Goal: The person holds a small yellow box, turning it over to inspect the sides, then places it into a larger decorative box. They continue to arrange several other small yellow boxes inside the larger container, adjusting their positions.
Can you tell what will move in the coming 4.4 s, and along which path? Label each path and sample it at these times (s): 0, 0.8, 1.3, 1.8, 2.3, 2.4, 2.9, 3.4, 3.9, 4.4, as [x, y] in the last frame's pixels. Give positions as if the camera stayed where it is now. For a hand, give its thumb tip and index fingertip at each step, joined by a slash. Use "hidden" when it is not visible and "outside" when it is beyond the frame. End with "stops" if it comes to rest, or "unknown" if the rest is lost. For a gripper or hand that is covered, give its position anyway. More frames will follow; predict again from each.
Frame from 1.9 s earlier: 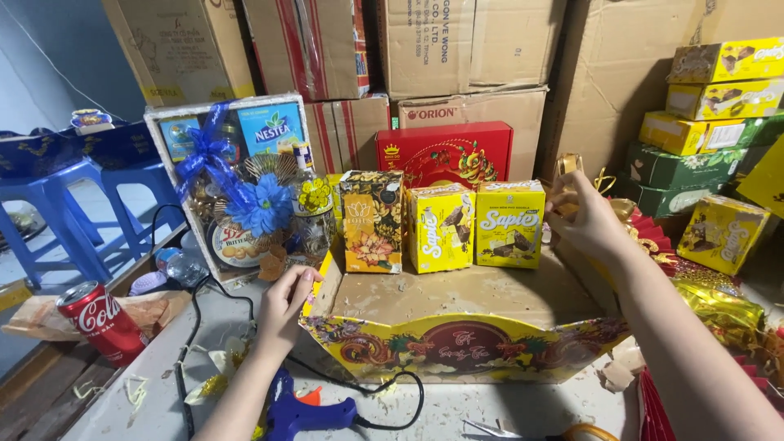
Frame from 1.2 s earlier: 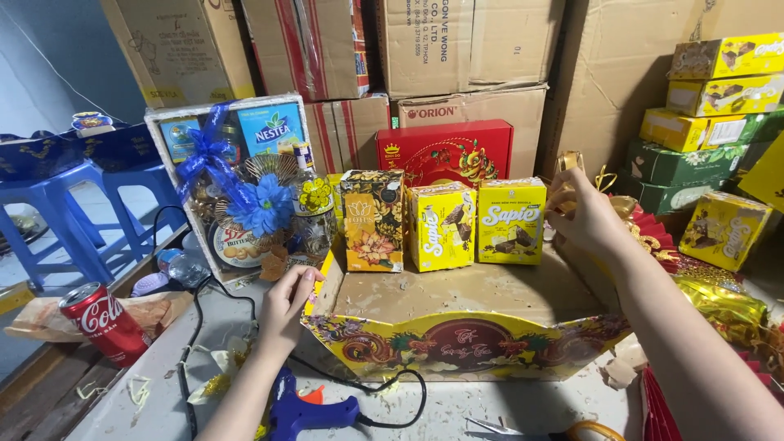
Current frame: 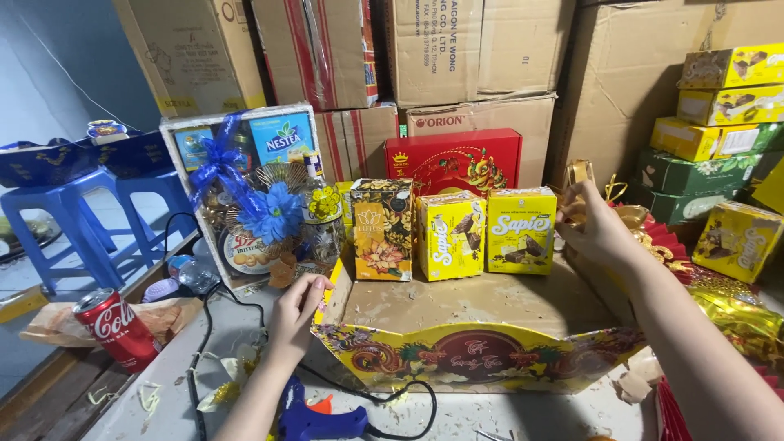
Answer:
right hand: [557, 228]/[564, 202] [559, 227]/[567, 204] [562, 224]/[575, 211] [560, 234]/[569, 218] [561, 223]/[568, 209] [562, 224]/[566, 207] [558, 229]/[566, 206] [556, 236]/[563, 212] [558, 232]/[562, 213] [547, 253]/[558, 212]

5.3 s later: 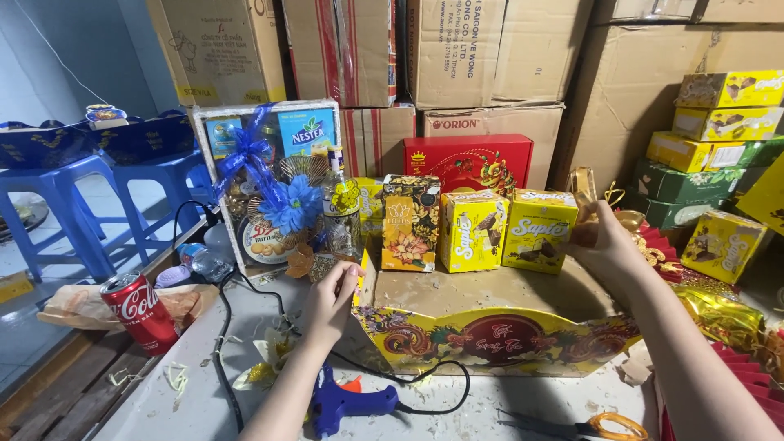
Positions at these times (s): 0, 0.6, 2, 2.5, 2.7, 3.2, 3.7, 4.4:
right hand: [562, 250]/[578, 227] [560, 248]/[579, 227] [552, 252]/[560, 255] [566, 237]/[560, 246] [564, 239]/[559, 249] [565, 239]/[563, 252] [567, 237]/[571, 248] [564, 252]/[570, 222]

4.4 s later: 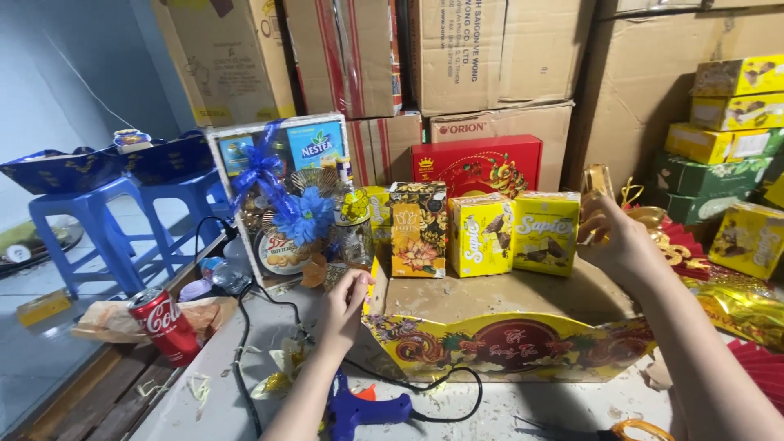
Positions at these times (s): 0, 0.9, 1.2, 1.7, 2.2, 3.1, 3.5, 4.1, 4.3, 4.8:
right hand: [577, 252]/[581, 221] [574, 253]/[579, 219] [570, 255]/[581, 221] [588, 249]/[591, 216] [596, 235]/[597, 209] [586, 259]/[589, 223] [597, 240]/[584, 229] [587, 248]/[577, 241] [585, 244]/[578, 240] [589, 238]/[585, 239]

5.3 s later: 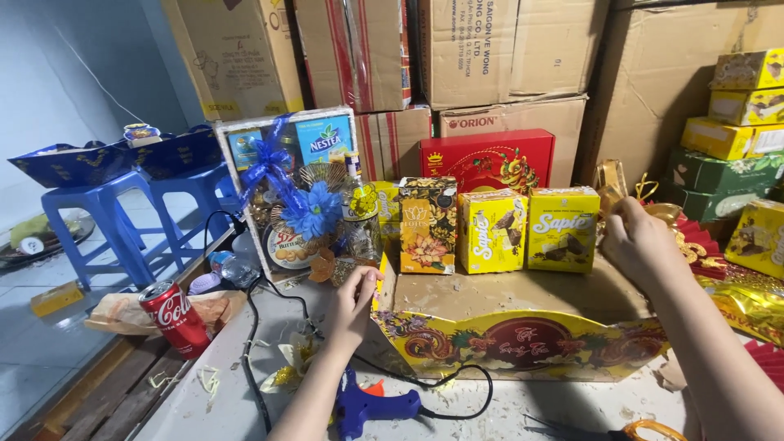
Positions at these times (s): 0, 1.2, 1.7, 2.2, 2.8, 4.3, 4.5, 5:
yellow Sapie snack box: [494, 230] [494, 230] [494, 230] [494, 230] [496, 232] [458, 255] [454, 257] [449, 252]
left hand: [372, 275]/[383, 282] [374, 276]/[388, 281] [375, 276]/[388, 282] [375, 273]/[390, 284] [372, 274]/[387, 283] [377, 302]/[387, 241] [392, 299]/[398, 242] [392, 291]/[389, 241]
right hand: [613, 220]/[611, 223] [573, 395]/[593, 412] [533, 284]/[533, 296] [479, 187]/[492, 180] [510, 187]/[516, 202] [481, 263]/[523, 226] [475, 263]/[492, 238] [473, 282]/[492, 217]

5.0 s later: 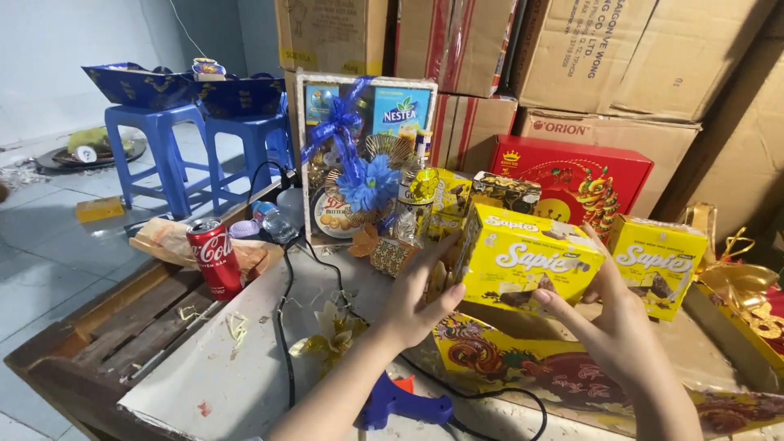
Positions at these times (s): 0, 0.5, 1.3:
yellow Sapie snack box: [527, 261] [529, 263] [430, 231]
left hand: [465, 289]/[465, 234] [468, 292]/[464, 242] [370, 238]/[390, 219]
right hand: [545, 300]/[581, 235] [543, 291]/[563, 271] [429, 426]/[411, 400]

